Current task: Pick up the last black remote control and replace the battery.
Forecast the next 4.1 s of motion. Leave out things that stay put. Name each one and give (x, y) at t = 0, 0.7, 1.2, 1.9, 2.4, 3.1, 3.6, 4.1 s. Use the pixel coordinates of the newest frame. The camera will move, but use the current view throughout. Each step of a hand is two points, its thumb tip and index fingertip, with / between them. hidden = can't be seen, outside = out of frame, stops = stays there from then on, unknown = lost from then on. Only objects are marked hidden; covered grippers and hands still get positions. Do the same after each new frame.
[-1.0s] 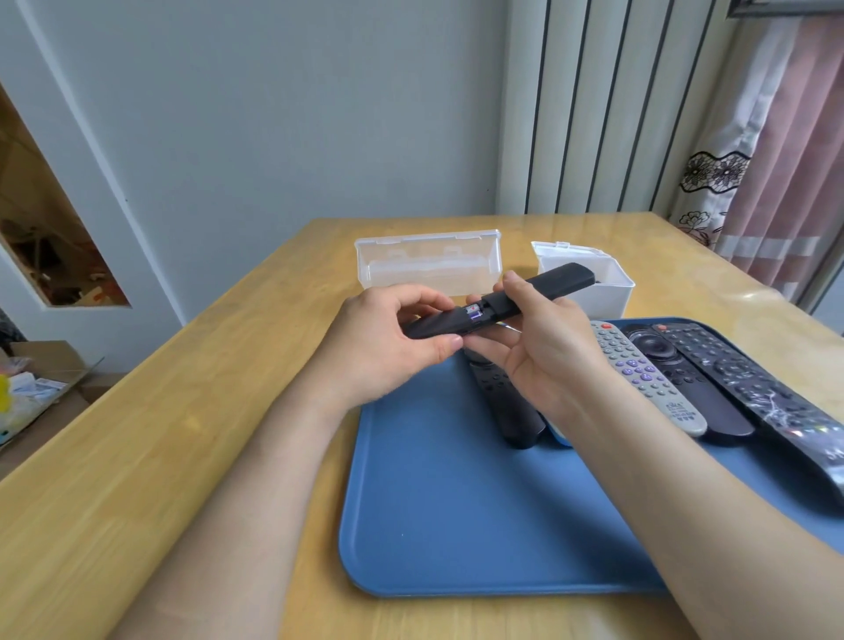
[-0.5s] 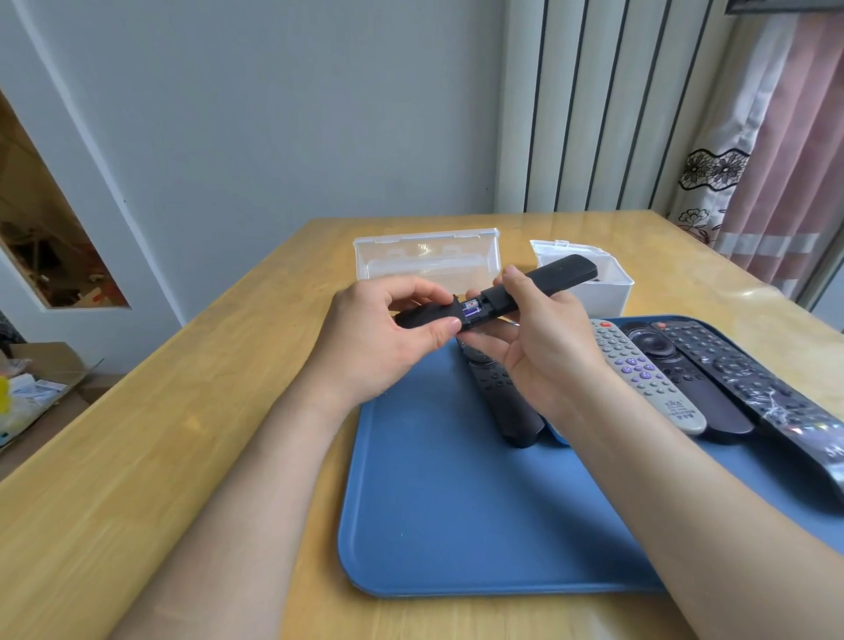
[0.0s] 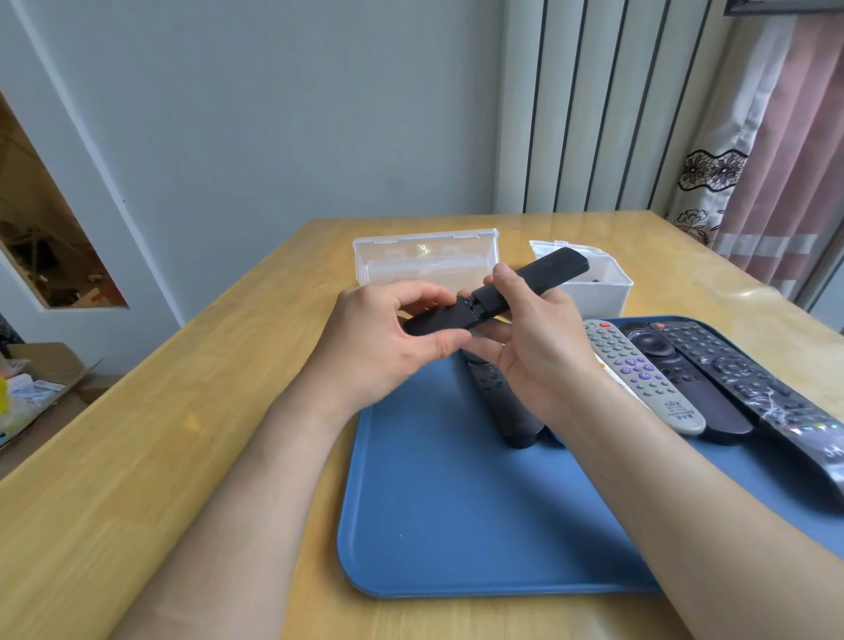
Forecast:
slim black remote control: (501, 293) (504, 294) (489, 317) (424, 325) (456, 421) stops
clear plastic box with hinged lid: (427, 263) (427, 263) (427, 263) (427, 263) (427, 263) (442, 260) (444, 274) (439, 277)
small white lidded box: (589, 285) (589, 285) (589, 285) (589, 285) (589, 285) (578, 275) (578, 231) (419, 245)
pile of purple batteries: hidden hidden hidden hidden hidden (575, 287) (574, 252) (443, 284)
left hand: (466, 330)/(457, 302) (473, 348)/(475, 292) (461, 392)/(473, 321) (436, 341)/(434, 289) (447, 381)/(454, 343) (412, 245)/(408, 239) (430, 293)/(435, 298) (439, 255)/(425, 288)
right hand: (492, 264)/(484, 282) (503, 259)/(487, 281) (500, 276)/(468, 300) (427, 307)/(413, 330) (459, 374)/(461, 340) (588, 256)/(593, 273) (601, 221)/(601, 217) (433, 250)/(438, 245)

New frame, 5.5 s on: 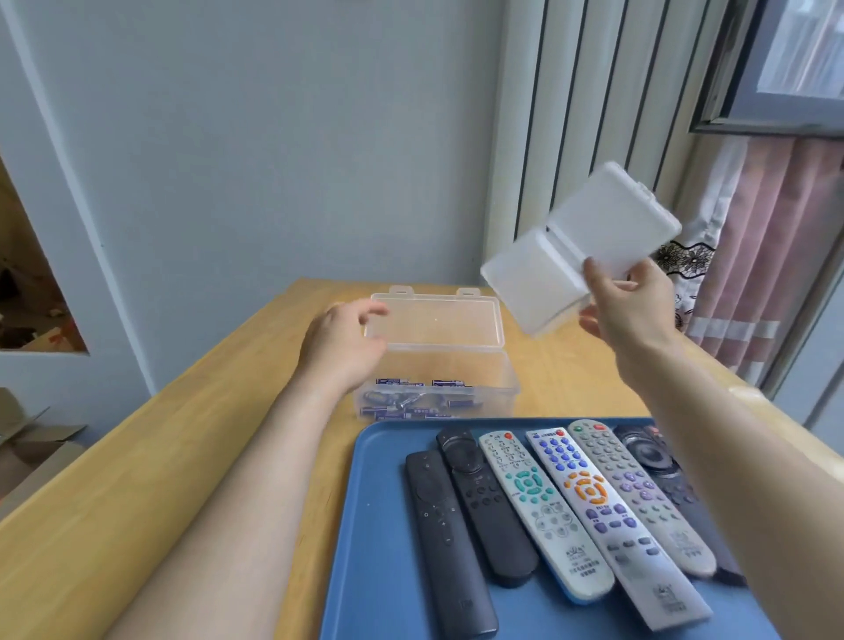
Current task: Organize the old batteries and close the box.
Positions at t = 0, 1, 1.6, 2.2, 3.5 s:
small white lidded box: (561, 264) (549, 361) (562, 370) stops
left hand: (377, 335)/(388, 310) (332, 294)/(368, 296) (378, 380)/(399, 345) (427, 398)/(428, 358) (499, 595)/(507, 473)
right hand: (588, 256)/(596, 263) (522, 353)/(527, 351) (471, 364)/(470, 369) (583, 383)/(580, 342) (573, 635)/(536, 478)

